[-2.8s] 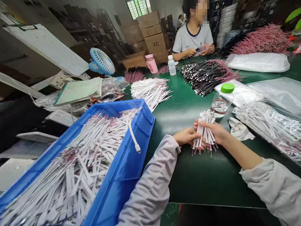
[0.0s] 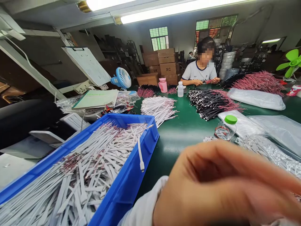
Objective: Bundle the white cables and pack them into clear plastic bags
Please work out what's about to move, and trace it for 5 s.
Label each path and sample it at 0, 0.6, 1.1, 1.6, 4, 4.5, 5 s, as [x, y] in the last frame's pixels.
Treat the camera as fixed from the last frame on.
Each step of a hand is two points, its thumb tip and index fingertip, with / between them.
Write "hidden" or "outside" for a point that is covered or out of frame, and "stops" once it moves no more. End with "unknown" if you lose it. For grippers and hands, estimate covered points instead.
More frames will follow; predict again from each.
clear plastic bag of white cables: [268, 153] [268, 153] [268, 153] outside [245, 150] stops

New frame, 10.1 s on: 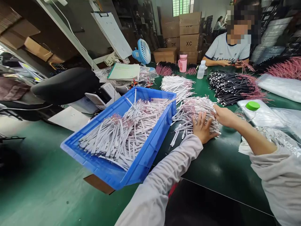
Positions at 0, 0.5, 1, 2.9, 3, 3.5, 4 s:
small bundle of white cables: hidden [210, 109] [235, 120] [243, 152] [231, 167] [207, 160] [222, 193]
left hand: [218, 133]/[212, 119] [200, 122]/[196, 110] [213, 130]/[219, 129] [212, 165]/[230, 178] unknown
right hand: [212, 114]/[212, 113] [206, 113]/[208, 110] [222, 116]/[222, 121] [228, 160]/[224, 152] [223, 169]/[219, 158] [233, 164]/[222, 152] [219, 177]/[209, 170]

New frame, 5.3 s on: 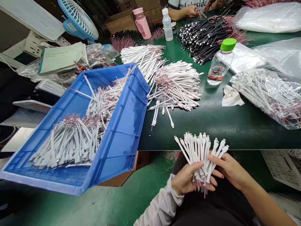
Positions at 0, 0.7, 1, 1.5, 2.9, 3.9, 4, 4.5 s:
small bundle of white cables: [201, 160] [201, 157] [219, 160] [206, 162] [199, 154] [210, 160] [212, 162] [208, 162]
left hand: [202, 160]/[218, 174] [209, 164]/[212, 171] [225, 182]/[217, 156] [207, 166]/[219, 167] [206, 162]/[210, 174] [212, 171]/[220, 178] [210, 170]/[222, 180] [198, 154]/[225, 178]
right hand: [207, 154]/[204, 164] [206, 165]/[201, 157] [208, 160]/[202, 150] [211, 159]/[203, 159] [209, 144]/[208, 135] [212, 164]/[202, 154] [210, 162]/[201, 159] [211, 160]/[204, 162]

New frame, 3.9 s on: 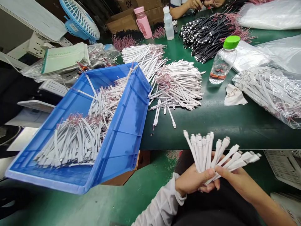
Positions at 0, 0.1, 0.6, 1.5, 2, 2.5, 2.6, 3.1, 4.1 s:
small bundle of white cables: [213, 160] [215, 162] [211, 162] [211, 156] [212, 157] [211, 156] [210, 155] [210, 155] [209, 151]
left hand: [215, 171]/[223, 178] [213, 170]/[224, 180] [200, 153]/[228, 178] [220, 165]/[226, 172] [220, 163]/[225, 172] [216, 159]/[224, 173] [216, 159]/[224, 172] [217, 160]/[222, 171] [216, 157]/[221, 168]
right hand: [214, 164]/[205, 154] [213, 162]/[203, 159] [213, 159]/[207, 162] [234, 151]/[237, 152] [214, 145]/[220, 140] [215, 145]/[217, 142] [217, 142]/[218, 142] [217, 137]/[217, 141] [222, 145]/[220, 120]

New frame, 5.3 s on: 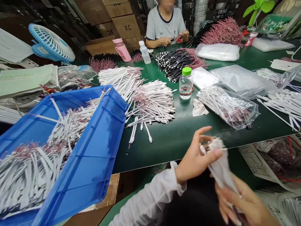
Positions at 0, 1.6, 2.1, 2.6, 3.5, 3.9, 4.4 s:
clear plastic bag of white cables: [228, 107] hidden hidden [219, 105] [220, 86] [210, 119] [210, 104]

